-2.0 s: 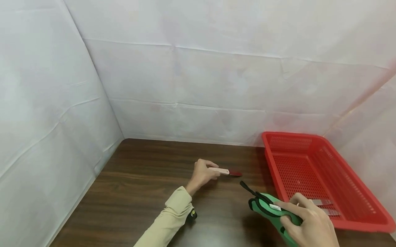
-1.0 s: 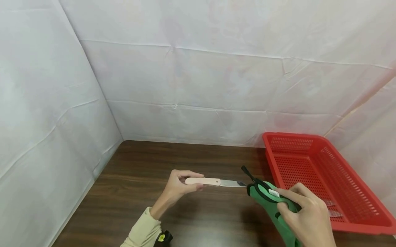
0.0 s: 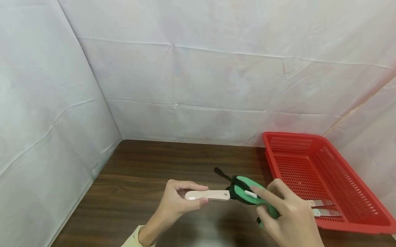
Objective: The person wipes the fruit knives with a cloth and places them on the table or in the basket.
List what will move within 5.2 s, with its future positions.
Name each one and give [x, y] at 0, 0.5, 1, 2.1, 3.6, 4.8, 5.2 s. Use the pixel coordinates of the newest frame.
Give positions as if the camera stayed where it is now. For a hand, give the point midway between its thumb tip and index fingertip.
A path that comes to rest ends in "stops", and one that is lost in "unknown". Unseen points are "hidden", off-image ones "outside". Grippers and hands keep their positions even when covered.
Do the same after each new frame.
fruit knife with pale pink handle: [222, 195] [222, 199] [213, 202] [217, 199] [214, 201] [204, 205] [206, 204]
green cloth with black trim: [252, 194] [249, 198] [261, 203] [248, 197] [252, 197] [255, 207] [255, 204]
left hand: [205, 198] [204, 202] [194, 203] [201, 203] [195, 205] [184, 210] [186, 210]
right hand: [256, 198] [248, 213] [262, 212] [246, 212] [252, 208] [256, 221] [257, 216]

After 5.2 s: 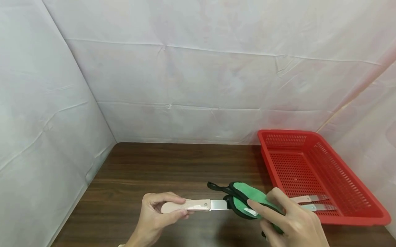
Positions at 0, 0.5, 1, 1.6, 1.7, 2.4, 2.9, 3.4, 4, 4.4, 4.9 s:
green cloth with black trim: [252, 202] [245, 198] [240, 201] [252, 202] [252, 203] [257, 200] [258, 197] [255, 195] [235, 198] [240, 202] [249, 202]
left hand: [183, 211] [187, 209] [191, 208] [179, 207] [179, 207] [182, 201] [185, 207] [184, 210] [190, 208] [183, 210] [178, 210]
right hand: [254, 213] [248, 210] [240, 214] [254, 215] [256, 214] [261, 210] [260, 205] [259, 204] [234, 210] [241, 217] [250, 212]

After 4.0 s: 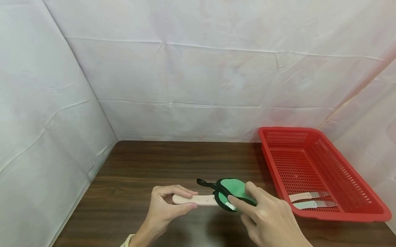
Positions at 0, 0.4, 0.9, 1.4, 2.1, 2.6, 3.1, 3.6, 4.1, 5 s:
fruit knife with pale pink handle: [210, 200] [207, 201] [201, 201] [206, 201] [211, 202] [199, 203] [199, 203] [205, 203] [210, 201] [199, 203]
green cloth with black trim: [236, 194] [241, 198] [249, 198] [247, 191] [239, 198] [249, 200] [250, 199] [242, 195] [237, 195] [246, 199]
left hand: [191, 204] [185, 206] [179, 206] [185, 206] [189, 206] [176, 208] [177, 209] [184, 209] [190, 207] [177, 211]
right hand: [235, 206] [242, 212] [250, 208] [248, 202] [237, 211] [247, 212] [252, 210] [246, 206] [237, 210] [248, 212]

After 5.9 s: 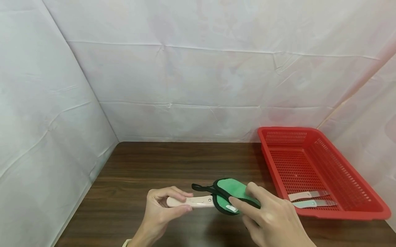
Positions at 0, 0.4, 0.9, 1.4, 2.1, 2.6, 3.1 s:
fruit knife with pale pink handle: [207, 201] [200, 201] [193, 201] [193, 198] [204, 189] [220, 185] [237, 178]
green cloth with black trim: [235, 196] [241, 197] [251, 194] [255, 193] [262, 200] [268, 211] [273, 225]
left hand: [186, 208] [177, 209] [170, 208] [171, 206] [181, 196] [198, 189] [217, 181]
right hand: [236, 209] [244, 208] [252, 205] [257, 201] [268, 208] [275, 219] [284, 236]

